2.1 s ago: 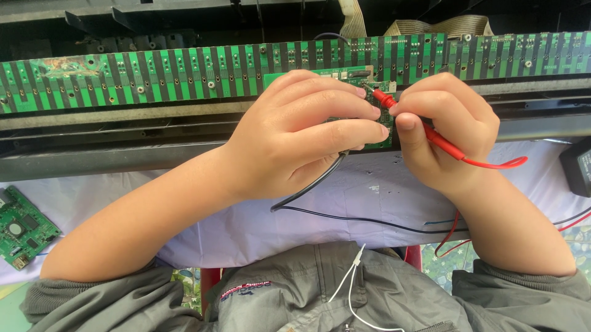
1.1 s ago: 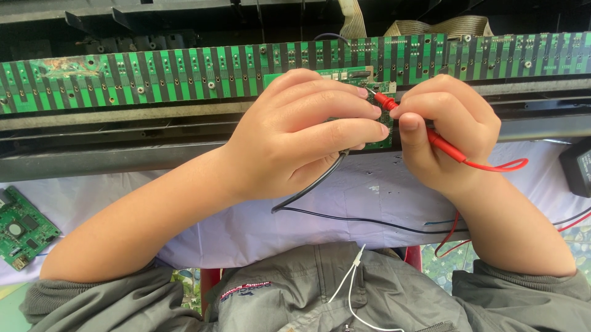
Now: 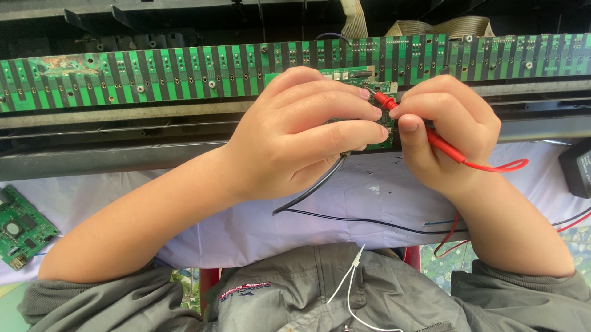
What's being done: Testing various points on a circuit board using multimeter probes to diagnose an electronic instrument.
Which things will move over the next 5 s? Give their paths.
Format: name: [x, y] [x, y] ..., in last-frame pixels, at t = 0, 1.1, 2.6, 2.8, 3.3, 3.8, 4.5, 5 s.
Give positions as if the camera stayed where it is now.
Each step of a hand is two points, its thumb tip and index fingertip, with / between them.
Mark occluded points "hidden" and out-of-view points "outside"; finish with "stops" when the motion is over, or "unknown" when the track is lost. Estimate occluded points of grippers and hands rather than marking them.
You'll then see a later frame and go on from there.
red multimeter probe: [425, 131] [423, 133] [424, 132] [424, 132] [429, 140] [428, 144] [427, 140] [422, 133]
left hand: [350, 121]/[377, 137] [345, 121]/[377, 135] [348, 121]/[378, 134] [350, 122]/[377, 135] [347, 123]/[378, 137] [343, 128]/[378, 140] [345, 134]/[378, 134] [333, 119]/[377, 127]
right hand: [408, 117]/[398, 116] [407, 120]/[398, 116] [408, 119]/[398, 117] [409, 119]/[399, 117] [414, 122]/[402, 124] [412, 129]/[399, 129] [412, 122]/[401, 124] [406, 118]/[399, 119]

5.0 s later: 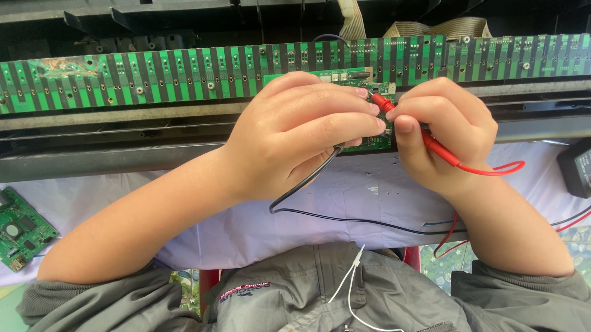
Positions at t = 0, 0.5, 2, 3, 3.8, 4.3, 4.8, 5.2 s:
red multimeter probe: [420, 133] [420, 137] [420, 151] [421, 145] [409, 141] [431, 174] outside [468, 244]
black multimeter probe: [338, 148] [339, 149] [341, 150] [339, 149] [348, 135] [425, 174] outside [464, 245]
left hand: [332, 119]/[375, 127] [335, 119]/[375, 131] [335, 123]/[374, 135] [333, 121]/[373, 134] [354, 142]/[374, 123] [358, 186]/[359, 145] [346, 156]/[360, 148] [341, 144]/[355, 139]
right hand: [404, 119]/[398, 119] [404, 124]/[409, 123] [405, 136]/[404, 136] [405, 131]/[402, 128] [394, 135]/[391, 113] [399, 169]/[415, 141] [583, 250]/outside [466, 234]/[460, 235]

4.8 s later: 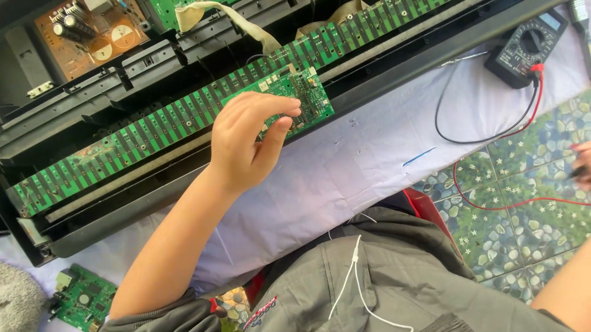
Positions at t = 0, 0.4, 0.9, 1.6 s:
red multimeter probe: [584, 173] [462, 205] hidden hidden
black multimeter probe: [579, 172] [459, 207] hidden hidden
right hand: [564, 183]/[568, 158] [458, 196]/[453, 199] [589, 153]/[581, 148] [532, 110]/[532, 96]

